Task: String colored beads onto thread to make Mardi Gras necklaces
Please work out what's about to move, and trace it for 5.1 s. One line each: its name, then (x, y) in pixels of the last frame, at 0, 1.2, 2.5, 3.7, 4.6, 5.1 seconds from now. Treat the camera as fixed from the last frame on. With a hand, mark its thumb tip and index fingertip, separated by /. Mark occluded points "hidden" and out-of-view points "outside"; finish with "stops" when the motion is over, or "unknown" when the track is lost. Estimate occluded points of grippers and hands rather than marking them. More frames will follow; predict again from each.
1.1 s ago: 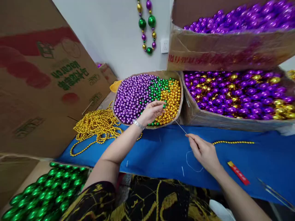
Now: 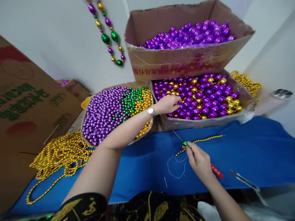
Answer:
long threaded beading needle: (179, 138) (175, 128) (161, 136) (154, 139) stops
small green bead: (185, 144) (182, 136) (169, 139) (161, 144) stops
large gold oval bead: hidden (163, 103) (141, 132) (155, 140) (152, 138) (153, 140)
left hand: (179, 106)/(181, 105) (162, 103)/(165, 98) (143, 139)/(144, 128) (126, 126)/(129, 127) (135, 127)/(136, 125) (136, 133)/(134, 130)
right hand: (187, 148)/(183, 144) (185, 142)/(182, 139) (175, 143)/(170, 140) (164, 148)/(162, 144) stops

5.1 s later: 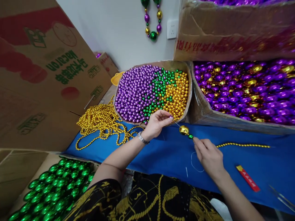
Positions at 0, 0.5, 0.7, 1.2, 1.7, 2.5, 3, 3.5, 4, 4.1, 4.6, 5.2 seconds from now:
long threaded beading needle: (184, 130) (181, 136) (181, 141) (153, 150) (154, 145) (157, 141) (162, 142) (167, 143) (167, 146) (166, 146) (169, 145) (170, 147)
small green bead: (191, 137) (185, 140) hidden hidden hidden hidden hidden hidden hidden hidden hidden hidden
large gold oval bead: (184, 131) (179, 134) (182, 142) hidden hidden hidden (174, 155) hidden hidden hidden hidden hidden
small purple bead: (171, 118) (172, 130) (176, 141) hidden hidden (169, 158) (171, 155) stops
jumbo green oval bead: hidden hidden hidden hidden hidden (135, 136) (141, 137) (153, 140) (153, 141) (153, 141) (155, 140) (157, 142)
left hand: (173, 119)/(169, 116) (173, 131)/(171, 127) (174, 140)/(175, 138) (145, 150)/(148, 150) unknown
right hand: (196, 143)/(193, 138) (189, 145)/(187, 138) (186, 146)/(184, 138) (163, 154)/(158, 150) (165, 150)/(162, 147) (169, 154)/(166, 149) (175, 150)/(172, 146) (173, 152)/(169, 147) (174, 153)/(170, 148) (174, 153)/(170, 150) (176, 152)/(172, 149) (176, 154)/(174, 152)

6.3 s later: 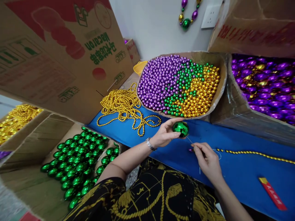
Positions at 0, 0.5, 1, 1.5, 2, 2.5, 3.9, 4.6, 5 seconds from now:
long threaded beading needle: (189, 139) (189, 140) (189, 139) (199, 130) (209, 126) (208, 132) (221, 130) (203, 128) (203, 131)
large gold oval bead: hidden hidden hidden (198, 151) (210, 150) hidden (229, 159) stops
small purple bead: (190, 150) (191, 151) (193, 148) (195, 146) hidden hidden hidden hidden hidden
jumbo green oval bead: (181, 130) (180, 130) (185, 136) (203, 137) (214, 133) (209, 135) hidden hidden hidden
small gold bead: hidden hidden hidden hidden (204, 110) (207, 118) hidden hidden hidden
large purple oval bead: hidden hidden hidden hidden hidden hidden hidden (198, 109) (200, 119)
left hand: (181, 136)/(183, 120) (180, 135)/(182, 120) (186, 145)/(189, 128) (189, 104)/(192, 105) (203, 108)/(205, 107) (209, 122)/(208, 114) (247, 102)/(253, 102) (199, 107)/(199, 103) (204, 126)/(200, 111)
right hand: (195, 148)/(191, 146) (195, 148)/(192, 145) (192, 146)/(189, 146) (209, 148)/(206, 147) (221, 147)/(217, 143) (217, 148)/(212, 146) (227, 146)/(221, 140) (213, 147)/(210, 140) (210, 146)/(206, 140)

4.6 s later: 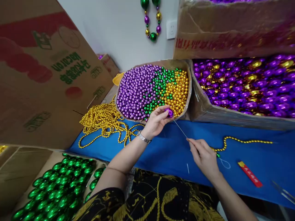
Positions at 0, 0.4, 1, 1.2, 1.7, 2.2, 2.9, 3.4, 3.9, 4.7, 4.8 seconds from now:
long threaded beading needle: (180, 129) (181, 132) (179, 134) (179, 135) (179, 136) (179, 129) (180, 129) (180, 130) (177, 129) (181, 132) (184, 135)
large purple oval bead: (169, 113) (172, 122) (169, 125) (169, 126) (169, 127) (184, 136) (184, 135) (184, 136) (182, 135) (182, 137) (185, 141)
small green bead: hidden hidden hidden hidden hidden hidden hidden hidden (166, 115) (180, 130) (184, 136)
left hand: (169, 112)/(170, 107) (176, 128)/(172, 114) (173, 131)/(167, 117) (172, 132)/(167, 119) (171, 132)/(168, 123) (157, 112)/(159, 109) (162, 113)/(164, 111) (158, 110)/(160, 112) (166, 116)/(168, 113) (175, 130)/(181, 113) (181, 116)/(184, 102)
right hand: (191, 145)/(187, 139) (189, 144)/(185, 139) (187, 145)/(184, 140) (186, 145)/(183, 141) (187, 146)/(183, 142) (189, 145)/(186, 141) (190, 145)/(187, 140) (190, 145)/(187, 141) (188, 145)/(185, 141) (187, 146)/(183, 143) (187, 146)/(183, 147)

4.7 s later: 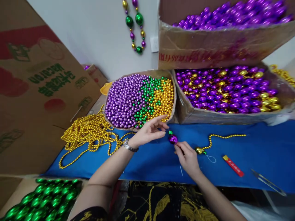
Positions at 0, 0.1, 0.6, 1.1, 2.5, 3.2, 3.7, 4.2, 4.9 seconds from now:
long threaded beading needle: (171, 134) (174, 137) (180, 138) (184, 133) (171, 130) (170, 135) (171, 137) (174, 136) (172, 134)
large purple oval bead: (173, 139) (176, 143) (184, 141) (188, 138) (179, 139) (176, 141) stops
small green bead: (171, 133) (174, 138) (181, 138) (185, 135) (174, 134) (172, 136) (172, 138) (176, 138) (173, 136)
large gold oval bead: hidden hidden hidden hidden (163, 120) (162, 129) (165, 132) (173, 133) (169, 129)
left hand: (165, 133)/(168, 116) (168, 119)/(170, 107) (190, 92)/(192, 92) (191, 94)/(194, 94) (164, 122)/(164, 116) (165, 134)/(160, 121) (167, 138)/(163, 124) (156, 120)/(158, 113) (153, 112)/(155, 109)
right hand: (178, 147)/(174, 145) (178, 147)/(174, 149) (190, 146)/(185, 144) (193, 143)/(189, 142) (183, 145)/(182, 142) (181, 147)/(180, 141) (180, 146)/(178, 145) stops

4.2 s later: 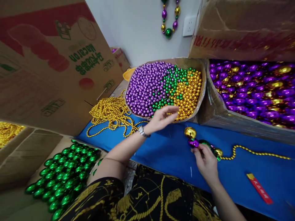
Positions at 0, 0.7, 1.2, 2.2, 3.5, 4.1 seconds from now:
long threaded beading needle: (191, 136) (190, 133) (186, 135) (192, 136) hidden (184, 138)
short gold bead strand: (255, 153) (255, 153) (255, 153) (255, 153) (241, 157) (244, 152)
small green bead: (219, 159) (219, 159) (219, 159) (219, 159) (200, 147) (182, 144)
large gold oval bead: (218, 153) (218, 153) (218, 153) hidden (196, 145) (174, 144)
jumbo green oval bead: (205, 145) (205, 145) (205, 145) hidden hidden (168, 141)
large purple oval bead: (194, 144) (193, 142) (190, 142) hidden (182, 132) (179, 162)
small green bead: (192, 139) (190, 135) (186, 136) hidden hidden (185, 166)
large gold oval bead: (190, 133) (187, 127) (182, 127) hidden (190, 129) (192, 170)
small purple bead: hidden (176, 106) (177, 117) hidden (197, 127) (197, 170)
left hand: (176, 116)/(180, 108) (175, 105)/(177, 103) (176, 117)/(177, 114) (195, 136)/(195, 134) (191, 136)/(191, 133) (173, 159)/(180, 159)
right hand: (194, 148)/(193, 147) (196, 149)/(194, 148) (194, 149)/(192, 148) (192, 142)/(188, 133) outside/(273, 123) (192, 148)/(190, 143)

